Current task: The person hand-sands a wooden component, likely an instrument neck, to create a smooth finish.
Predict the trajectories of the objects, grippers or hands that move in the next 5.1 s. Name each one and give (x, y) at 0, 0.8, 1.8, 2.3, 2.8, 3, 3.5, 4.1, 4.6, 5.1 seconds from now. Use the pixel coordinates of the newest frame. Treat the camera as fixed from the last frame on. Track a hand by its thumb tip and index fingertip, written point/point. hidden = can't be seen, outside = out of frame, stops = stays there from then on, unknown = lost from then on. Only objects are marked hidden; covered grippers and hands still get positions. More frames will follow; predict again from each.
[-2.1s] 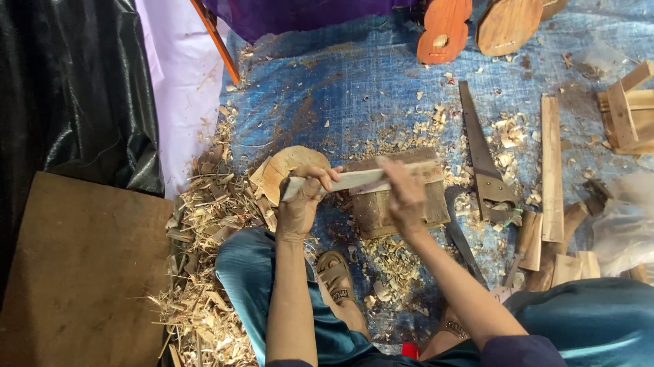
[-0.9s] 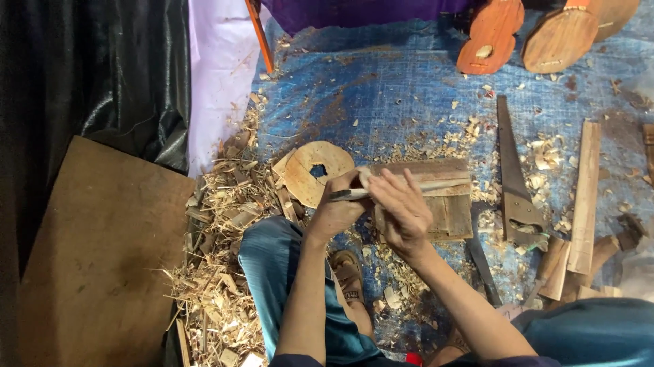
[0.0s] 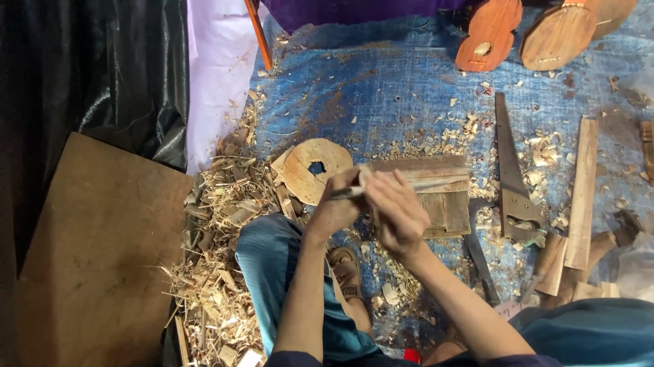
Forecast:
pale tapered wooden instrument neck: (399, 188) (396, 179) (385, 174) (385, 172) (388, 171) (389, 170) (386, 170) (388, 171) (381, 170) (380, 170)
small folded brown sandpaper: (364, 174) (391, 163) (441, 165) (450, 182) (439, 186) (429, 171) (428, 170) (431, 171) (414, 169) hidden
left hand: (380, 190)/(379, 191) (380, 187)/(386, 176) (366, 175)/(373, 166) (364, 172)/(369, 165) (366, 170)/(369, 161) (366, 169)/(371, 161) (365, 169)/(369, 161) (369, 170)/(372, 163) (376, 164)/(359, 163) (365, 160)/(352, 164)
right hand: (373, 195)/(362, 186) (401, 182)/(392, 173) (457, 169)/(455, 161) (463, 170)/(463, 175) (443, 167)/(449, 170) (430, 174)/(436, 168) (419, 174)/(427, 165) (428, 178)/(424, 167) (415, 180)/(410, 167) (422, 177)/(414, 165)

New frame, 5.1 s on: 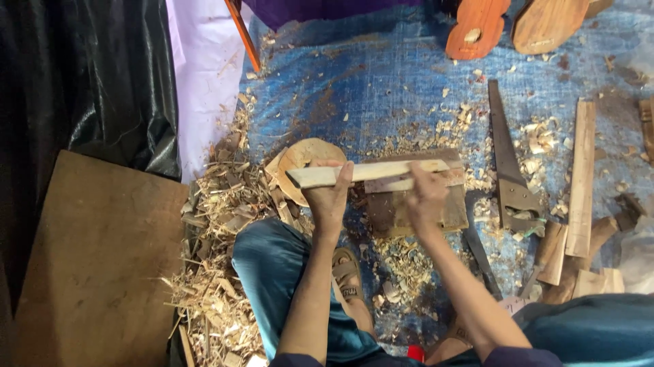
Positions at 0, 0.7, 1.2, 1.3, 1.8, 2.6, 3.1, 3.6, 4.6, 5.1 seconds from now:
left hand: (352, 162)/(340, 166) (344, 160)/(335, 167) (339, 161)/(331, 167) (341, 160)/(331, 165) (337, 161)/(331, 169) (337, 167)/(337, 169) (340, 167)/(344, 171) (343, 168)/(342, 171) (339, 169)/(341, 169) (337, 167)/(338, 168)
right hand: (414, 175)/(405, 163) (403, 177)/(393, 165) (411, 177)/(403, 164) (416, 178)/(407, 162) (406, 180)/(395, 165) (420, 179)/(406, 163) (402, 179)/(390, 162) (443, 180)/(435, 162) (443, 172)/(435, 159) (439, 185)/(432, 167)

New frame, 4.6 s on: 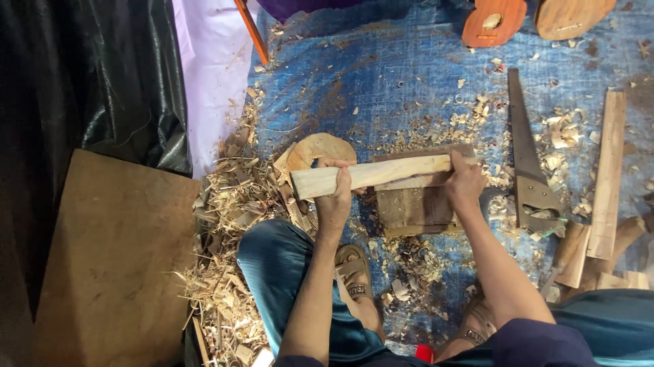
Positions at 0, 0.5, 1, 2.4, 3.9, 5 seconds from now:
left hand: (344, 167)/(346, 167) (342, 165)/(344, 166) (327, 167)/(328, 165) (330, 164)/(333, 163) (329, 163)/(334, 168) (289, 166)/(305, 171)
right hand: (456, 167)/(448, 154) (451, 181)/(445, 163) (451, 180)/(449, 158) (450, 175)/(440, 159) (379, 186)/(368, 169) (344, 195)/(328, 179)

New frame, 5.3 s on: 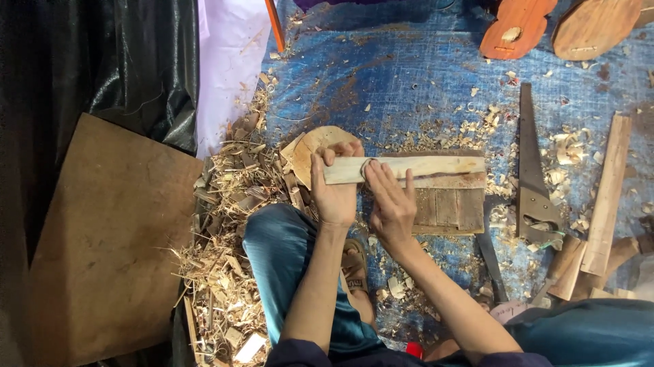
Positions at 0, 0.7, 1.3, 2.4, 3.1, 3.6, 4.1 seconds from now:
pale tapered wooden instrument neck: (403, 167) (411, 177) (390, 173) (414, 181) (411, 181) (403, 172) (398, 169)
small folded brown sandpaper: (369, 167) (366, 175) (397, 169) (435, 167) (480, 162) (482, 161) (470, 161)
left hand: (309, 155)/(328, 168) (305, 164)/(352, 140) (361, 158)/(356, 155) (389, 194)/(397, 192) (385, 189)/(389, 192) (376, 170)/(371, 177) (371, 161)/(363, 164)
right hand: (377, 187)/(366, 167) (370, 196)/(359, 176) (406, 192)/(396, 168) (445, 189)/(433, 166) (479, 179)/(476, 157) (472, 178)/(473, 154) (471, 178)/(467, 154)

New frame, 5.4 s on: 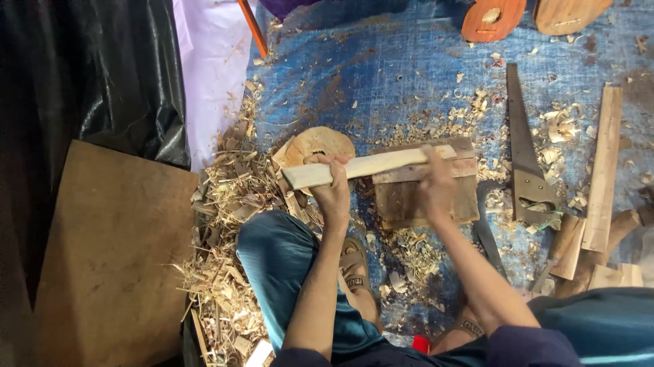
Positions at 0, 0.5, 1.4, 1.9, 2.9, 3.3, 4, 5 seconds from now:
small folded brown sandpaper: hidden hidden (411, 159) (386, 164) hidden hidden hidden (378, 163)
right hand: (434, 172)/(420, 148) (393, 178)/(379, 160) (414, 168)/(406, 155) (392, 178)/(382, 161) (413, 174)/(405, 153) (400, 175)/(393, 158) (418, 173)/(414, 149) (387, 179)/(375, 161)

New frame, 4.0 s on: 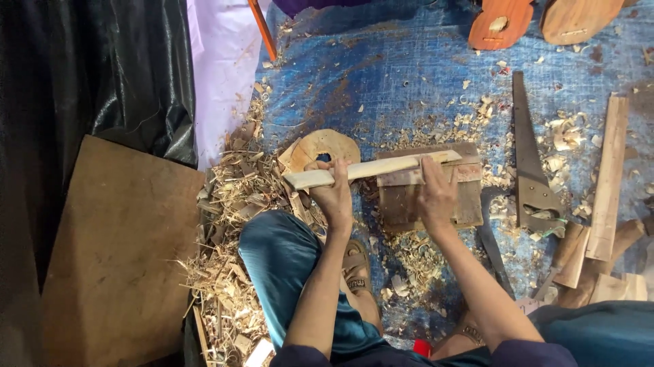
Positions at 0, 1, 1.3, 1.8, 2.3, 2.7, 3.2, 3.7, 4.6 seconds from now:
small folded brown sandpaper: hidden (385, 168) hidden hidden hidden (388, 159) (430, 154) (461, 150) hidden
left hand: (338, 159)/(328, 167) (340, 159)/(333, 167) (341, 167)/(335, 172) (345, 163)/(344, 163) (354, 167)/(357, 151) (362, 176)/(368, 152) (362, 177)/(366, 154) (362, 179)/(370, 161) (350, 157)/(344, 165)
right hand: (424, 180)/(421, 156) (394, 185)/(383, 166) (413, 183)/(402, 165) (398, 181)/(384, 160) (429, 174)/(420, 151) (394, 176)/(385, 158) (420, 168)/(411, 148) (462, 171)/(458, 147) (415, 178)/(405, 159)

